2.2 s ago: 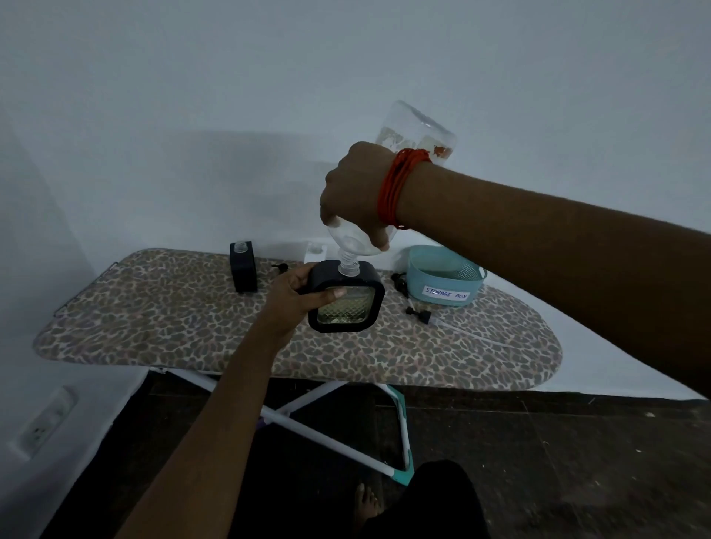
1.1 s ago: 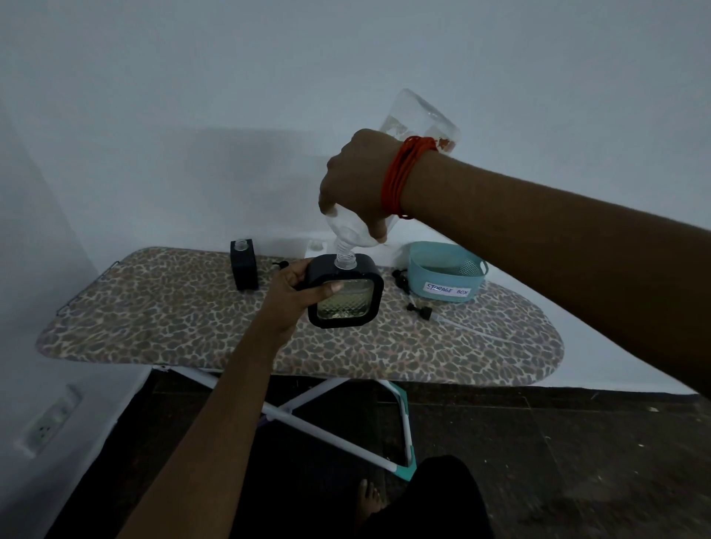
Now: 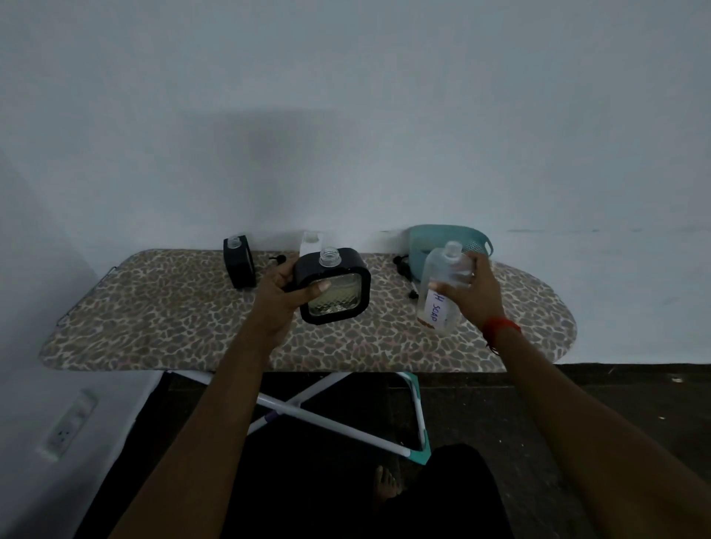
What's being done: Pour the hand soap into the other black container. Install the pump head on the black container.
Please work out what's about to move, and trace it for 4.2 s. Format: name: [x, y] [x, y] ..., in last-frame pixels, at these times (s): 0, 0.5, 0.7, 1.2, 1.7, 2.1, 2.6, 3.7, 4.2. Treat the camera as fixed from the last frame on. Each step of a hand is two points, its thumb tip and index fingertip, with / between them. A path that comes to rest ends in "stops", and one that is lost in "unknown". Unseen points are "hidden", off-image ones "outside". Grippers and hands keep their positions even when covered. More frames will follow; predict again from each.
black square soap container: [332, 286] [340, 289] [342, 290] [345, 296] [348, 297] [364, 244] [376, 254] [382, 257] [382, 257]
left hand: [327, 285]/[323, 258] [334, 287]/[329, 260] [335, 290]/[331, 264] [338, 295]/[335, 267] [337, 304]/[335, 274] [327, 328]/[305, 298] [328, 323]/[302, 298] [262, 284]/[221, 286] [257, 265]/[233, 264]
right hand: [430, 286]/[458, 261] [429, 300]/[455, 265] [432, 297]/[469, 252] [393, 272]/[403, 232] [361, 300]/[350, 271] [366, 243]/[377, 232] [369, 247]/[384, 252] [290, 256]/[295, 244] [273, 255]/[280, 253]

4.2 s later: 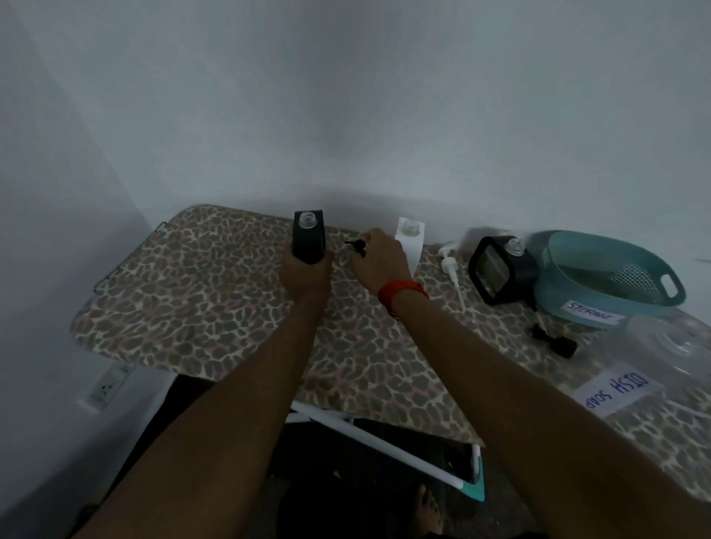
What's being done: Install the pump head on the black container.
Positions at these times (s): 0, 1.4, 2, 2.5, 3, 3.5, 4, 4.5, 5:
black square soap container: [309, 238] [370, 322] [511, 431] [495, 402] [489, 402] [506, 411] [516, 410] [511, 406] [496, 381]
black pump head: [359, 247] [459, 80] [684, 130] [567, 290] [547, 315] [554, 307] [590, 340] [568, 324] [546, 274]
left hand: [331, 254]/[301, 245] [369, 346]/[361, 300] [505, 460]/[503, 377] [488, 432]/[479, 349] [481, 434]/[466, 347] [496, 432]/[498, 361] [506, 438]/[501, 360] [500, 432]/[492, 365] [507, 401]/[495, 335]
right hand: [358, 248]/[366, 245] [466, 38]/[485, 16] outside [569, 350]/[643, 210] [576, 367]/[564, 278] [584, 366]/[563, 304] [608, 409]/[607, 332] [576, 386]/[540, 319] [529, 317]/[550, 276]

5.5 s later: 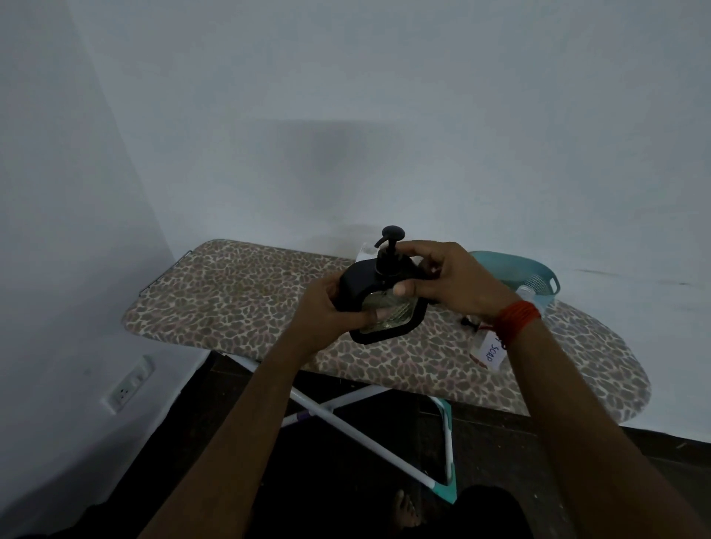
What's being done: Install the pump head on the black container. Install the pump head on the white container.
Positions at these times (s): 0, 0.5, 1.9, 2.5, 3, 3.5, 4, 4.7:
black square soap container: [381, 301] [355, 296] [316, 264] stops
white square soap container: [367, 253] hidden [367, 262] [347, 283] [340, 296] [388, 344] [376, 331] [394, 322]
black pump head: [389, 252] [368, 254] [316, 238] stops
white pump head: hidden hidden [404, 274] [397, 244] [389, 211] [425, 224] [388, 281] [406, 267]
left hand: [381, 310]/[376, 270] [356, 305]/[348, 282] [389, 279]/[355, 266] [347, 299]/[333, 285] [339, 316]/[324, 297] [380, 360]/[365, 324] [372, 346]/[355, 313] [386, 335]/[375, 297]
right hand: [392, 289]/[386, 250] [371, 287]/[369, 249] [407, 294]/[411, 284] [401, 277]/[403, 271] [386, 209]/[389, 203] [435, 222]/[427, 200] [389, 293]/[382, 264] [400, 288]/[404, 269]

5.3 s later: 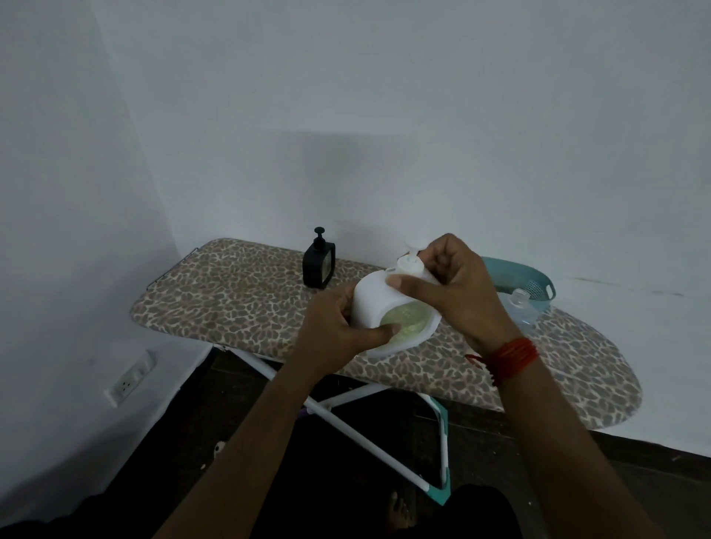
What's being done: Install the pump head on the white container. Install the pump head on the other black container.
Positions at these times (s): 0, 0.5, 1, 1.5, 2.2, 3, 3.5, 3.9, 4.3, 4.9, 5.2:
black square soap container: [434, 281] [434, 281] [434, 281] [434, 281] [434, 281] [438, 279] [411, 286] [400, 301] [389, 313] [384, 316] [387, 336]
white square soap container: [397, 312] [395, 311] [390, 305] [383, 299] [369, 268] stops
white pump head: [410, 262] [411, 262] [403, 258] [396, 253] [371, 244] stops
black pump head: hidden hidden hidden hidden hidden [456, 279] [456, 279] [457, 283] [447, 267] [426, 235] [426, 238]
left hand: [391, 325]/[381, 289] [398, 323]/[381, 286] [395, 317]/[375, 284] [394, 310]/[368, 281] [379, 277]/[360, 274] [413, 323]/[389, 298] [406, 305]/[401, 299] [406, 321]/[392, 305] [385, 334]/[378, 310] [381, 334]/[374, 313] [381, 357]/[376, 333]
right hand: [394, 283]/[416, 264] [387, 277]/[415, 263] [392, 278]/[406, 270] [384, 264]/[403, 260] [424, 308]/[437, 300] [432, 277]/[446, 285] [399, 288]/[414, 301] [438, 294]/[450, 287] [446, 287]/[449, 288] [426, 236]/[427, 234] [428, 242]/[426, 226]

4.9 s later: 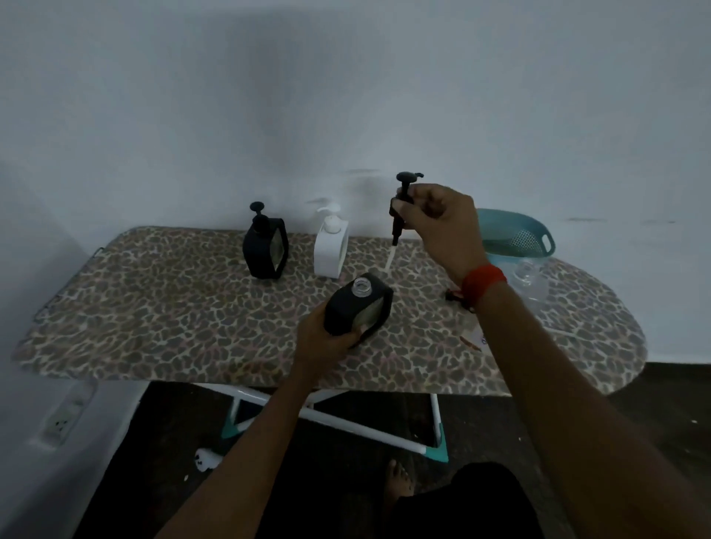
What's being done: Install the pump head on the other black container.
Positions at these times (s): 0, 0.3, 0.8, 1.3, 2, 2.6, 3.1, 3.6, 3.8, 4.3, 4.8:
black square soap container: [359, 308] [368, 355] [384, 369] [396, 358] [406, 352] [410, 347] [410, 334] [409, 335] [408, 331] [416, 343] [449, 280]
black pump head: [402, 204] [414, 228] [403, 317] [431, 307] [425, 297] [424, 286] [441, 263] [428, 273] [421, 270] [419, 271] [479, 211]
left hand: [358, 331]/[345, 304] [364, 381]/[352, 346] [368, 386]/[353, 341] [380, 372]/[370, 327] [390, 367]/[379, 315] [395, 363]/[383, 312] [405, 345]/[395, 305] [393, 356]/[382, 306] [391, 351]/[383, 302] [398, 355]/[397, 302] [424, 269]/[415, 228]
right hand: [401, 204]/[402, 200] [413, 229]/[407, 202] [402, 318]/[391, 294] [388, 325]/[391, 283] [430, 314]/[399, 254] [434, 302]/[397, 258] [386, 274]/[450, 266] [411, 304]/[394, 263] [406, 300]/[394, 236] [414, 347]/[385, 270] [456, 267]/[494, 250]

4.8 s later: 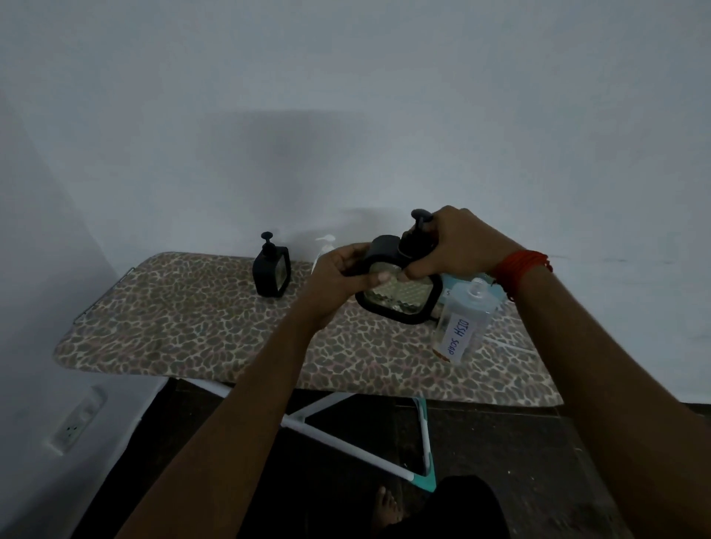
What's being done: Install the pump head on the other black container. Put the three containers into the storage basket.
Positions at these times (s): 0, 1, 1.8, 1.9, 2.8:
black square soap container: [400, 282] [454, 252] [447, 261] [447, 260] [440, 256]
black pump head: [418, 233] [462, 226] [454, 242] [453, 242] [447, 242]
left hand: [386, 276]/[382, 249] [403, 325]/[377, 300] [402, 325]/[378, 301] [402, 324]/[378, 301] [331, 333]/[314, 313]
right hand: [408, 274]/[432, 261] [440, 243]/[463, 239] [431, 257]/[453, 256] [432, 258]/[452, 258] [335, 251]/[361, 237]

